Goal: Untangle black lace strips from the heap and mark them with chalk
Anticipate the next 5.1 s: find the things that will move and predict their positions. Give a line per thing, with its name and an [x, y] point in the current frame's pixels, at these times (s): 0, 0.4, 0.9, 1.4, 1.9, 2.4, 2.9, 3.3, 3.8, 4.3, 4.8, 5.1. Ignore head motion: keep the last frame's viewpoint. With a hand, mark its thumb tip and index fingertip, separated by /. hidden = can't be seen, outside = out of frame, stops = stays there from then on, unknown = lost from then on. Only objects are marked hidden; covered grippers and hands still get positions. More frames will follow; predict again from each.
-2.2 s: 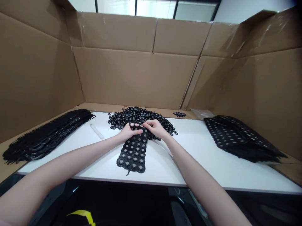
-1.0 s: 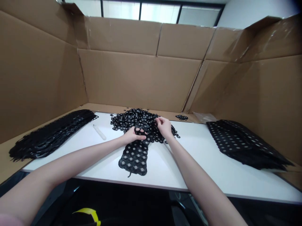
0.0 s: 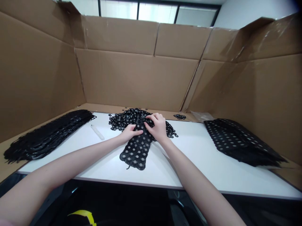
left hand: [144, 132]/[143, 131] [144, 133]/[141, 134] [144, 132]/[142, 134] [144, 131]/[140, 134] [144, 132]/[140, 134] [144, 132]/[142, 133] [145, 132]/[143, 133] [145, 132]/[145, 131] [144, 131]/[144, 130] [144, 131]/[144, 129] [141, 128]/[139, 125] [143, 133]/[142, 129]
right hand: [146, 121]/[146, 119] [138, 128]/[139, 127] [140, 126]/[141, 128] [142, 127]/[139, 127] [143, 126]/[140, 127] [140, 128]/[141, 127] [143, 126]/[142, 127] [145, 124]/[144, 125] [146, 122]/[144, 124] [154, 119]/[151, 118] [144, 126]/[145, 123] [143, 128]/[143, 124]

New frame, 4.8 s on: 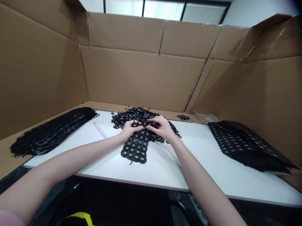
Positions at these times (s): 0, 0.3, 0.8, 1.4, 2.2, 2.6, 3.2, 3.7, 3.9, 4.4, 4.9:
left hand: [144, 128]/[141, 125] [146, 133]/[144, 129] [145, 128]/[141, 125] [144, 131]/[141, 128] [144, 132]/[141, 128] [145, 131]/[143, 129] [145, 130]/[142, 128] [147, 133]/[147, 128] stops
right hand: [147, 126]/[148, 122] [146, 127]/[145, 124] [149, 122]/[153, 121] [144, 128]/[144, 127] [159, 119]/[157, 123] [147, 124]/[147, 128] [153, 122]/[151, 121] [147, 128]/[146, 128] [149, 128]/[146, 129] [148, 127]/[148, 130] [148, 126]/[147, 129]

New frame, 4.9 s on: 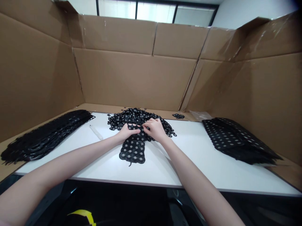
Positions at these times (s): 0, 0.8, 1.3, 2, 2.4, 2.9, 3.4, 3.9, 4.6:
left hand: [142, 131]/[142, 127] [141, 133]/[141, 129] [141, 135]/[141, 131] [141, 133]/[142, 128] [141, 133]/[141, 129] [142, 132]/[141, 128] [142, 132]/[140, 132] [142, 133]/[138, 132] [144, 134]/[134, 136]
right hand: [144, 126]/[143, 128] [144, 129]/[143, 131] [147, 124]/[147, 128] [145, 126]/[144, 128] [158, 118]/[156, 118] [141, 126]/[139, 125] [140, 125]/[139, 123] [138, 127]/[138, 128] [141, 126]/[141, 131]

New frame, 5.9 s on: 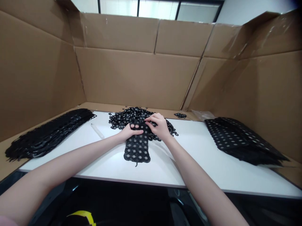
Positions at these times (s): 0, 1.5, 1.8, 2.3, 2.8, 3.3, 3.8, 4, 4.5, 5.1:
black perforated lace strip: [137, 141] [136, 142] [136, 142] [136, 143] [137, 142] [142, 137] [142, 139] [142, 140] [141, 140] [140, 142]
left hand: [144, 132]/[138, 131] [143, 135]/[142, 132] [144, 134]/[141, 132] [144, 135]/[143, 132] [144, 134]/[144, 131] [144, 134]/[142, 134] [144, 134]/[142, 134] [145, 135]/[141, 136] [146, 135]/[141, 137] [145, 141]/[142, 134]
right hand: [146, 122]/[145, 123] [144, 126]/[143, 130] [142, 127]/[143, 131] [164, 114]/[162, 117] [145, 125]/[144, 123] [147, 121]/[144, 122] [140, 127]/[140, 124] [137, 130]/[140, 129] [141, 124]/[142, 131] [152, 122]/[150, 121]

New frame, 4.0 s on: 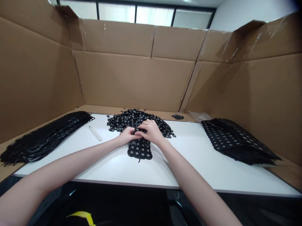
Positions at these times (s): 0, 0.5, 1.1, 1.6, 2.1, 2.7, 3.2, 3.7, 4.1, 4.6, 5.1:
black perforated lace strip: [140, 141] [139, 142] [138, 144] [137, 139] [137, 141] [137, 141] [134, 143] [136, 140] [143, 135] [142, 139] [141, 140]
left hand: [142, 137]/[139, 138] [143, 136]/[139, 139] [142, 143]/[140, 136] [141, 136]/[140, 132] [142, 139]/[140, 136] [142, 140]/[142, 137] [141, 143]/[142, 137] [143, 138]/[143, 132] [142, 135]/[142, 135] [142, 136]/[139, 138] [141, 135]/[138, 137]
right hand: [135, 131]/[137, 130] [139, 126]/[140, 132] [150, 124]/[148, 123] [139, 131]/[139, 126] [140, 130]/[138, 131] [142, 128]/[145, 134] [157, 118]/[154, 121] [146, 121]/[144, 119] [151, 121]/[151, 118] [138, 131]/[136, 130] [140, 126]/[136, 129]

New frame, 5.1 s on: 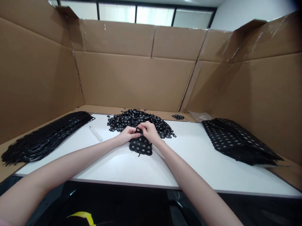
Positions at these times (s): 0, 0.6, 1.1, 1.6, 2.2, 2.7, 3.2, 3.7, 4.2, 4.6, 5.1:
black perforated lace strip: [141, 140] [142, 138] [136, 138] [136, 136] [136, 139] [136, 139] [136, 140] [136, 140] [136, 139] [137, 137] [140, 135]
left hand: [142, 135]/[138, 137] [142, 138]/[144, 136] [142, 138]/[142, 133] [140, 136]/[139, 130] [142, 138]/[140, 134] [141, 137]/[138, 133] [141, 138]/[141, 133] [141, 138]/[141, 133] [141, 140]/[140, 134] [142, 136]/[141, 131] [141, 135]/[141, 133]
right hand: [140, 126]/[136, 129] [152, 119]/[148, 122] [151, 120]/[148, 120] [144, 124]/[143, 123] [139, 132]/[139, 131] [142, 129]/[140, 131] [143, 127]/[140, 129] [143, 128]/[141, 131] [159, 118]/[156, 121] [147, 120]/[146, 118] [146, 124]/[146, 122]

